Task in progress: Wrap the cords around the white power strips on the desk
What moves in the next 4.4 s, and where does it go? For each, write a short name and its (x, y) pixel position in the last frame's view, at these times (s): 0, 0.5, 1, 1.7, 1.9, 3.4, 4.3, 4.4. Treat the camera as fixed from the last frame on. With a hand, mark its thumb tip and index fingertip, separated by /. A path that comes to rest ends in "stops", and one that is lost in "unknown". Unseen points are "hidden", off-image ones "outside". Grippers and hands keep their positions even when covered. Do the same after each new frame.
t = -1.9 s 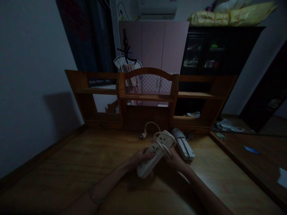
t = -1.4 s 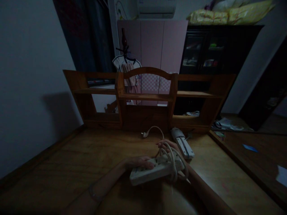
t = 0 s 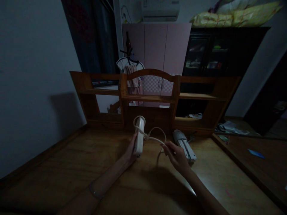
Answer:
white power strip with cord: (140, 137) (138, 138) (149, 156) (143, 143) (141, 139) (151, 158) (142, 140) (142, 140)
left hand: (137, 133)/(143, 139) (138, 134)/(150, 142) (148, 149)/(153, 156) unknown
right hand: (164, 148)/(162, 149) (172, 140)/(169, 145) (180, 137)/(179, 139) unknown

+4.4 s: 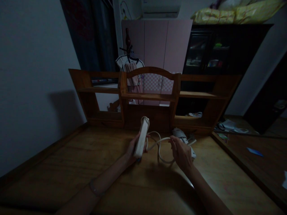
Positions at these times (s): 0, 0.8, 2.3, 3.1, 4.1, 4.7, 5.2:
white power strip with cord: (142, 138) (137, 136) (134, 135) (136, 135) (147, 147) (145, 140) (142, 139)
left hand: (140, 133)/(150, 136) (136, 132)/(144, 136) (134, 133)/(140, 134) (136, 133)/(144, 135) unknown
right hand: (172, 143)/(170, 139) (168, 146)/(164, 136) (167, 146)/(163, 142) (167, 147)/(163, 140) (165, 145)/(164, 149) (186, 140)/(181, 144) (174, 144)/(173, 148)

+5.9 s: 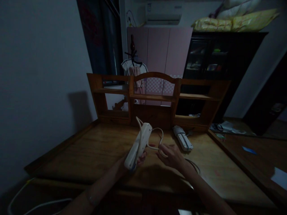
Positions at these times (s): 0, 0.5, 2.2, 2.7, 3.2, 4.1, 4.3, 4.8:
white power strip with cord: (139, 146) (123, 173) (135, 201) (142, 203) (138, 198) (128, 174) (128, 168) (120, 149)
left hand: (143, 148)/(151, 147) (127, 161)/(140, 163) unknown
right hand: (158, 153)/(161, 153) (162, 120)/(165, 123) (125, 142)/(120, 142) (141, 145)/(129, 151) (147, 171)/(145, 174) (149, 155)/(153, 156) (150, 153)/(154, 151) (156, 142)/(158, 142)

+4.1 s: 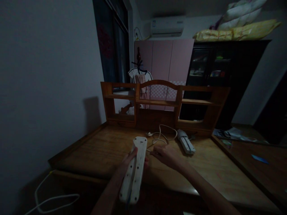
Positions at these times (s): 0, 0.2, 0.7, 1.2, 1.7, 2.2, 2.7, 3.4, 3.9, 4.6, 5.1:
white power strip with cord: (135, 168) (134, 163) (128, 146) (146, 156) (142, 163) (136, 155) (140, 160) (153, 163) (150, 165) (145, 160) (138, 160)
right hand: (153, 153)/(156, 154) (154, 151)/(157, 150) (160, 141)/(161, 141) (154, 138)/(151, 136) (151, 139)/(148, 141) (158, 144)/(157, 144) (153, 146)/(153, 147) (155, 149)/(158, 141) (150, 152)/(152, 148) (147, 150)/(146, 149) unknown

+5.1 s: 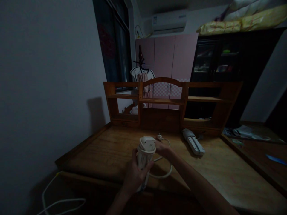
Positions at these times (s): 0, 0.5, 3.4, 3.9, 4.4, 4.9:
white power strip with cord: (144, 162) (139, 162) (141, 147) (151, 134) (149, 134) (153, 136)
left hand: (151, 160)/(141, 149) (146, 157)/(138, 149) (145, 139)/(143, 136) (154, 131)/(156, 132) (155, 131)/(153, 128) (155, 138)/(159, 127)

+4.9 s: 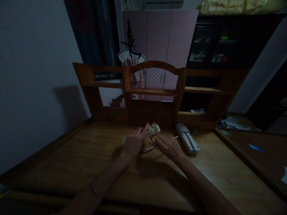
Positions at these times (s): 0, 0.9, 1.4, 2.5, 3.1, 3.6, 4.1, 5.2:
white power strip with cord: (141, 136) (157, 156) (150, 146) (127, 128) (134, 134) (150, 146) (149, 142) (136, 133)
left hand: (145, 137)/(149, 125) (159, 157)/(165, 153) (150, 146)/(155, 140) (134, 128)/(127, 120) (139, 134)/(138, 122) (152, 148)/(156, 143) (152, 146)/(151, 136) (140, 133)/(138, 126)
right hand: (155, 144)/(157, 145) (160, 135)/(170, 143) unknown

